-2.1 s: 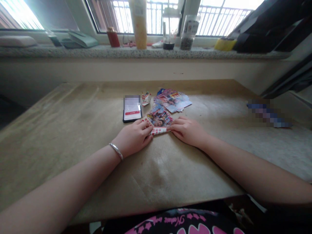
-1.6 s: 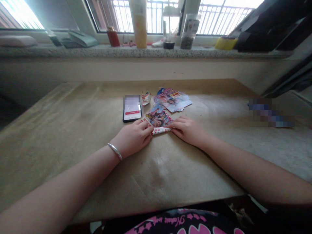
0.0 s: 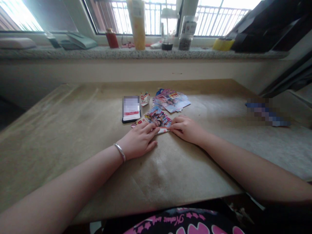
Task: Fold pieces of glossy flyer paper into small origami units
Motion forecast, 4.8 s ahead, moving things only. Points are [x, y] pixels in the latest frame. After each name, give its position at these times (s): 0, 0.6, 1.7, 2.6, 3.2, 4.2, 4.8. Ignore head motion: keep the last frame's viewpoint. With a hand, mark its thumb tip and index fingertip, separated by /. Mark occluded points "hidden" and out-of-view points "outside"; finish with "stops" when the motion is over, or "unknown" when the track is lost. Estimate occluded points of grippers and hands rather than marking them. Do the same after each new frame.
right hand: [170, 130]/[168, 132] [171, 131]/[166, 132] [175, 131]/[171, 132] [185, 128]/[180, 131] [183, 127]/[178, 129] [172, 133]/[165, 134] [172, 133]/[165, 134]

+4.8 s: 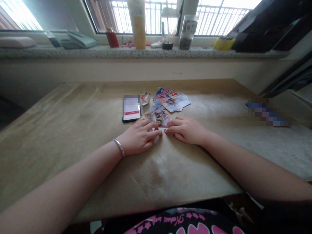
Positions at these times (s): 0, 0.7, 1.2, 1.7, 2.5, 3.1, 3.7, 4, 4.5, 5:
glossy flyer sheet: [158, 119] [159, 120] [159, 121] [158, 121] [158, 122] [158, 123] [165, 124] [167, 129] [166, 132] [161, 134]
left hand: [154, 140]/[162, 133] [147, 140]/[159, 138] [143, 137]/[154, 140] [142, 137]/[148, 143] [137, 138]/[145, 144] [137, 136]/[143, 144] [151, 144]/[161, 137] [150, 143]/[157, 143] [151, 140]/[158, 136] [152, 139]/[158, 131]
right hand: [173, 132]/[166, 133] [174, 132]/[167, 133] [174, 133]/[167, 134] [174, 133]/[167, 134] [183, 128]/[177, 132] [189, 126]/[183, 131] [183, 121]/[174, 118] [182, 120]/[173, 115] [182, 121]/[175, 124] [181, 137]/[180, 140]

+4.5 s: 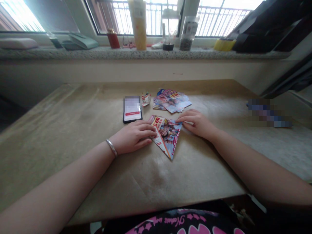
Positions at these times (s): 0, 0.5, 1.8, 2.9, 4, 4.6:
glossy flyer sheet: [167, 133] [161, 134] [172, 126] [176, 125] [173, 121] [172, 122]
left hand: [151, 140]/[158, 136] [152, 140]/[158, 131] [154, 148]/[163, 135] [155, 145]/[165, 133] [159, 146]/[166, 135] [160, 143]/[166, 136]
right hand: [182, 122]/[176, 124] [181, 138]/[181, 141] [177, 126]/[181, 129] [182, 125]/[183, 125] [170, 129]/[171, 129] [168, 128]/[171, 128]

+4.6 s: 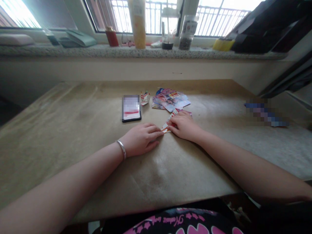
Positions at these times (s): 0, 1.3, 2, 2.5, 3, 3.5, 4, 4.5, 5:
left hand: [159, 142]/[165, 135] [154, 138]/[162, 135] [155, 137]/[165, 134] [151, 137]/[161, 136] [148, 136]/[160, 137] [147, 137]/[156, 138] [154, 139]/[161, 132] [153, 140]/[159, 134] [153, 139]/[159, 134]
right hand: [167, 127]/[170, 127] [167, 129]/[169, 130] [167, 129]/[169, 130] [167, 129]/[170, 130] [168, 129]/[171, 130] [169, 130]/[172, 130] [166, 127]/[168, 128] [164, 132]/[162, 133] [165, 134]/[160, 133]

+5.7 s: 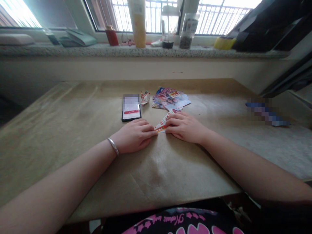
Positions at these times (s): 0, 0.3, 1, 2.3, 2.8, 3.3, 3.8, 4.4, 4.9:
left hand: [152, 139]/[159, 135] [151, 139]/[159, 134] [152, 140]/[161, 134] [151, 140]/[159, 135] [149, 137]/[155, 139] [147, 138]/[149, 140] [147, 138]/[151, 140] [147, 136]/[149, 139] [146, 132]/[150, 136]
right hand: [170, 132]/[166, 133] [169, 131]/[166, 132] [176, 129]/[171, 132] [181, 125]/[176, 131] [187, 125]/[177, 130] [188, 123]/[180, 130] [190, 123]/[182, 129] [177, 127]/[174, 125] [177, 126]/[173, 121]

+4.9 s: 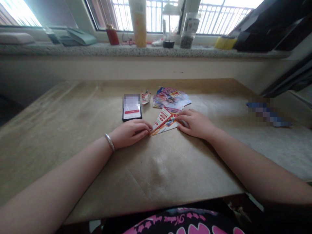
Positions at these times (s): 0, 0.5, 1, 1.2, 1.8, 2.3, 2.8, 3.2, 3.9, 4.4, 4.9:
glossy flyer sheet: [166, 122] [163, 125] [164, 124] [164, 125] [165, 129] [163, 133] [162, 132] [164, 132] [163, 132] [160, 123] [160, 121]
left hand: [148, 132]/[151, 136] [151, 139]/[159, 140] [152, 138]/[160, 140] [151, 138]/[161, 140] [152, 141]/[164, 140] [154, 136]/[160, 120] [152, 130]/[155, 112] [148, 134]/[152, 134] [147, 135]/[153, 133] [145, 132]/[149, 132] [145, 127]/[143, 128]
right hand: [178, 126]/[175, 121] [177, 124]/[171, 120] [178, 120]/[174, 119] [180, 115]/[178, 121] [177, 128]/[170, 124] [175, 131]/[163, 129] [175, 130]/[162, 128] [177, 128]/[167, 124] [184, 135]/[168, 130] [179, 129]/[173, 131] [175, 125]/[176, 125]

